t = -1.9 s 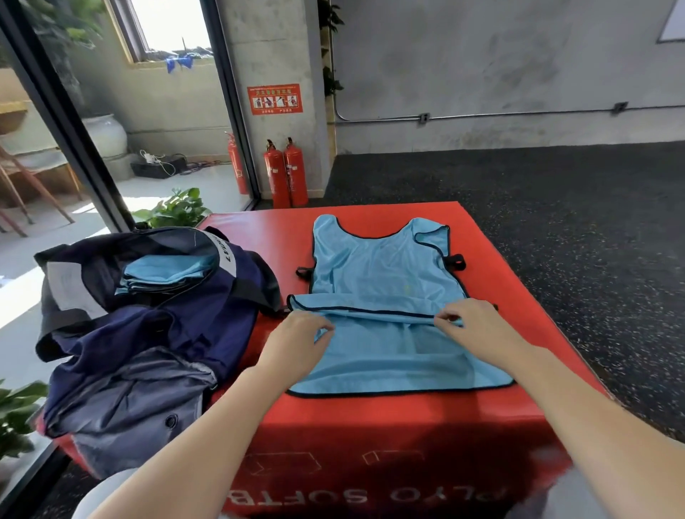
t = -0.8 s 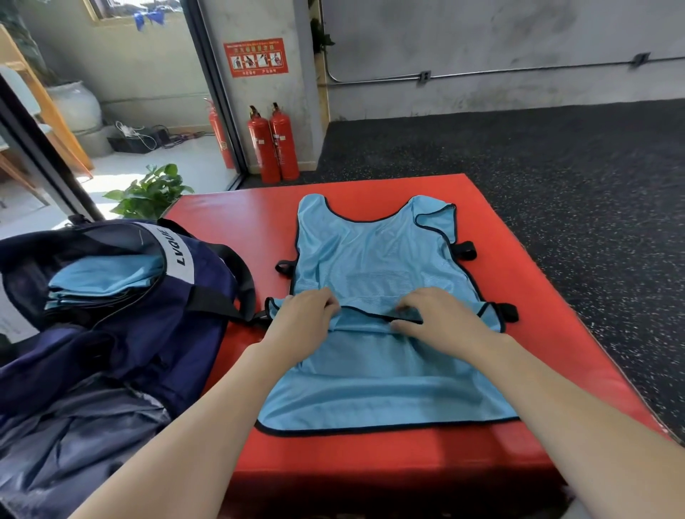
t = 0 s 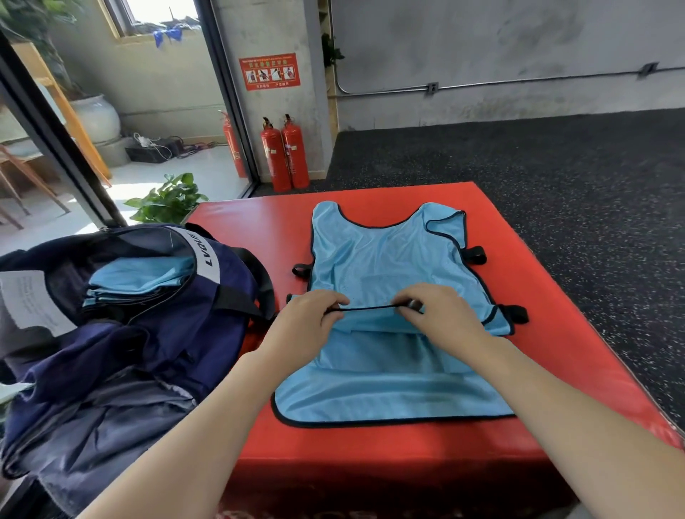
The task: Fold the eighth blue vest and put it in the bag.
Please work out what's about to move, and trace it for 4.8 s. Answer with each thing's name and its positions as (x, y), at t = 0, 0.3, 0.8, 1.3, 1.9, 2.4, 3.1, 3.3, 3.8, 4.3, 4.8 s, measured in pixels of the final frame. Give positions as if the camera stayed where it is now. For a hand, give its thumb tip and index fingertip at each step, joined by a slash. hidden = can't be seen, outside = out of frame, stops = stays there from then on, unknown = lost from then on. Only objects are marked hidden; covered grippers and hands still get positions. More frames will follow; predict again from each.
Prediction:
light blue vest with black trim: (390, 303) (395, 307) (403, 315) (404, 319) (405, 317) (406, 319) (407, 312) (408, 310) (415, 314) (490, 227) (518, 99)
left hand: (338, 309)/(346, 298) (311, 319)/(321, 308) (277, 373)/(299, 384) (297, 413)/(320, 402) (325, 426)/(317, 393) (337, 429)/(320, 406) (279, 405)/(315, 381) (294, 396)/(310, 387) (255, 345)/(293, 340) outside unknown
right hand: (398, 310)/(391, 306) (453, 313)/(445, 307) (542, 367)/(508, 382) (536, 427)/(518, 401) (536, 405)/(537, 408) (530, 394)/(524, 394) (534, 383)/(531, 388) (529, 390)/(533, 395) (572, 343)/(556, 334) unknown

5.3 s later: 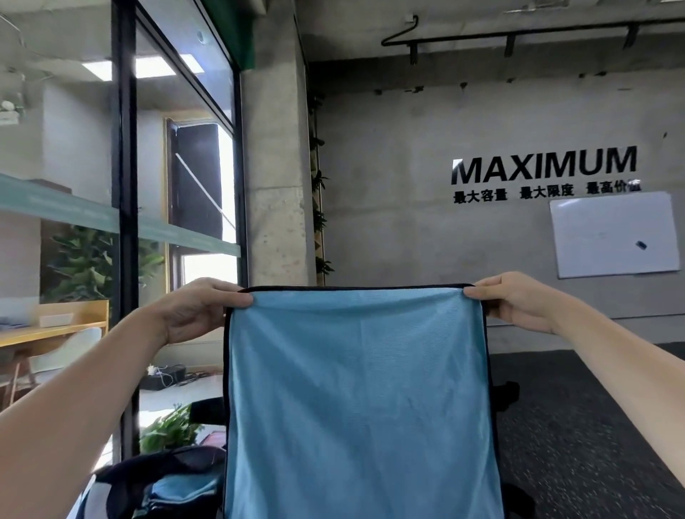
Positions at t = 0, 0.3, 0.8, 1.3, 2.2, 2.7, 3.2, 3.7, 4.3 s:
light blue vest with black trim: (360, 415) (356, 412) (360, 418) (362, 441) (370, 482) (354, 352) (350, 423) outside outside
left hand: (253, 304)/(257, 307) (257, 290)/(260, 297) (253, 294)/(251, 294) (260, 344)/(257, 329) (300, 407)/(300, 410) (299, 294)/(301, 293) (273, 449)/(284, 441) outside (297, 497)/(301, 502)
right hand: (465, 294)/(456, 299) (462, 290)/(455, 296) (465, 302)/(462, 302) (455, 335)/(465, 322) (434, 405)/(428, 403) (412, 290)/(410, 291) (427, 438)/(420, 435) outside (454, 494)/(444, 489)

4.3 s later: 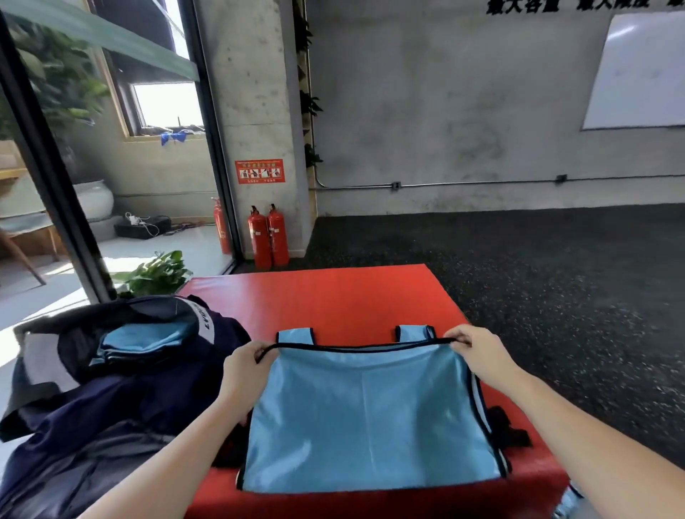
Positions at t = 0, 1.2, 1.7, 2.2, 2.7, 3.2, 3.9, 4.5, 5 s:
light blue vest with black trim: (369, 415) (370, 413) (370, 433) (366, 418) (366, 422) (363, 412) (368, 412) (382, 373) (381, 372)
left hand: (276, 350)/(280, 355) (289, 340)/(286, 339) (286, 362)/(285, 365) (287, 343)/(285, 341) (283, 342)/(282, 348) (320, 364)/(318, 352) (305, 416)/(288, 386) (326, 366)/(316, 342) (318, 406)/(300, 390)
right hand: (453, 347)/(442, 342) (425, 337)/(426, 332) (428, 356)/(430, 356) (425, 339)/(427, 337) (430, 345)/(431, 345) (392, 359)/(397, 344) (420, 406)/(433, 377) (421, 379)/(443, 360) (420, 414)/(423, 387)

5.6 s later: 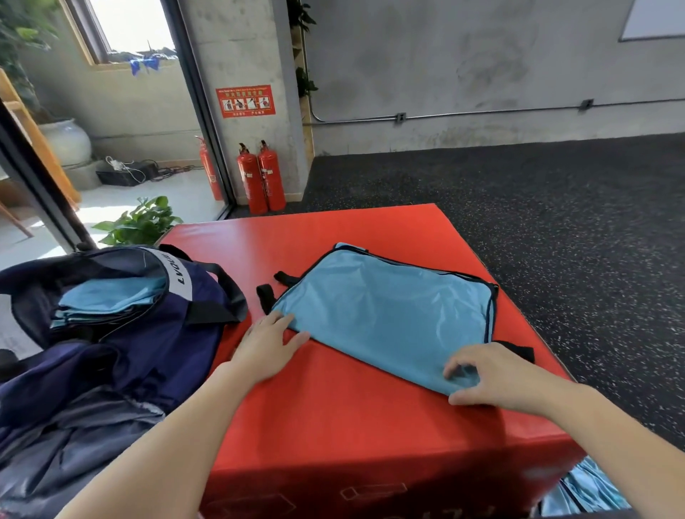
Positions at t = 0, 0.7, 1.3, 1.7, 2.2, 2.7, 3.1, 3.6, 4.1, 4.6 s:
light blue vest with black trim: (391, 316) (396, 309) (385, 320) (355, 332) (352, 332) (357, 332) (355, 336) (368, 376) (368, 385) (367, 377)
left hand: (308, 332)/(291, 315) (329, 316)/(314, 298) (317, 356)/(306, 329) (270, 393)/(259, 368) (317, 410)/(305, 410) (313, 428)/(295, 408) (310, 425)/(296, 418) (280, 385)/(274, 385) (277, 345)/(273, 347) (291, 333)/(279, 331)
right hand: (449, 403)/(448, 384) (454, 403)/(447, 387) (385, 415)/(384, 410) (285, 418)/(289, 407) (415, 394)/(416, 391) (449, 392)/(439, 377) (446, 380)/(440, 376) (451, 373)/(449, 377) (420, 323)/(419, 329) (404, 321)/(407, 322)

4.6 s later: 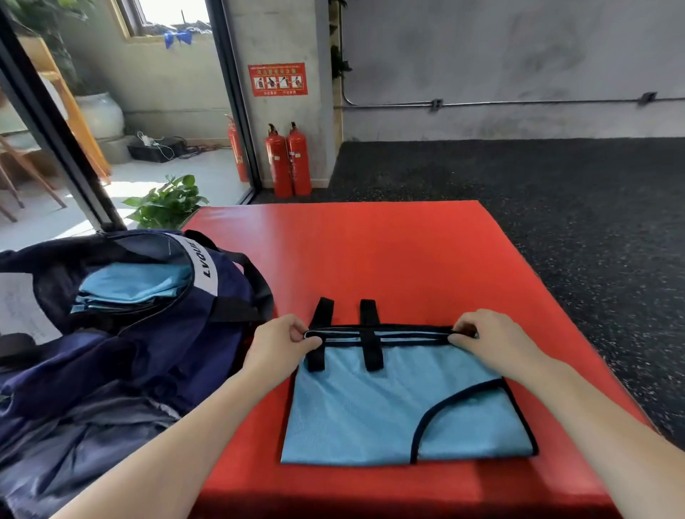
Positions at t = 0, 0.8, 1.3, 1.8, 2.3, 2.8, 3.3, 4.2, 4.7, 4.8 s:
light blue vest with black trim: (402, 396) (389, 396) (392, 397) (401, 397) (386, 386) (389, 367) (391, 367) (382, 363) (391, 401) (398, 402)
left hand: (320, 338)/(307, 335) (342, 345)/(320, 310) (335, 333)/(335, 326) (330, 323)/(327, 327) (373, 311)/(356, 304) (439, 339)/(423, 310) (386, 400)/(379, 375) (361, 458)/(347, 414) (344, 410)/(344, 420) (345, 395)/(347, 404)
right hand: (447, 335)/(451, 337) (359, 330)/(368, 318) (379, 345)/(373, 317) (424, 333)/(427, 334) (435, 356)/(443, 350) (443, 400)/(462, 396) (448, 432)/(435, 423) (430, 423)/(434, 432) (450, 417)/(456, 424) (450, 396)/(454, 402)

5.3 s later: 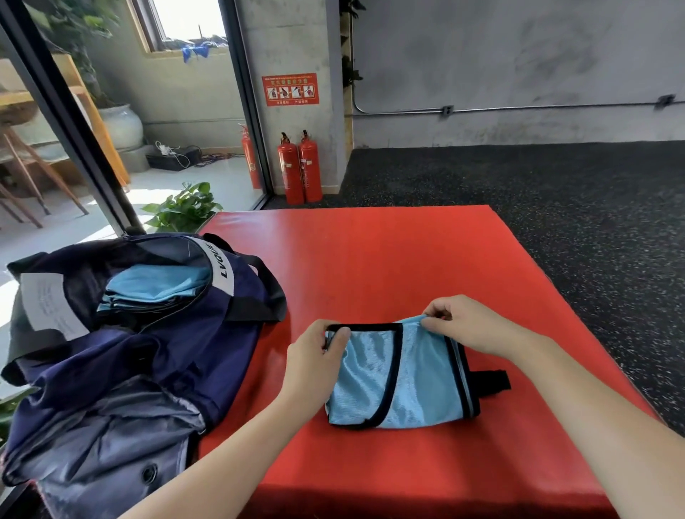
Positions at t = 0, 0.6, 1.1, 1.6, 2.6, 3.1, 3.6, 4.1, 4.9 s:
light blue vest with black trim: (399, 375) (396, 375) (394, 376) (396, 375) (392, 372) (395, 359) (396, 353) (395, 347) (403, 375)
left hand: (347, 328)/(348, 331) (333, 367)/(335, 336) (324, 360)/(337, 336) (353, 346)/(364, 347) (342, 351)/(347, 353) (366, 391)/(370, 387) (380, 404)/(373, 390) (366, 375)/(364, 377) (373, 346)/(369, 349)
right hand: (420, 319)/(422, 327) (411, 322)/(411, 326) (407, 323)/(408, 309) (425, 325)/(423, 319) (399, 360)/(431, 384) (408, 375)/(411, 361) (397, 408)/(399, 407) (409, 411)/(421, 385) (429, 342)/(428, 345)

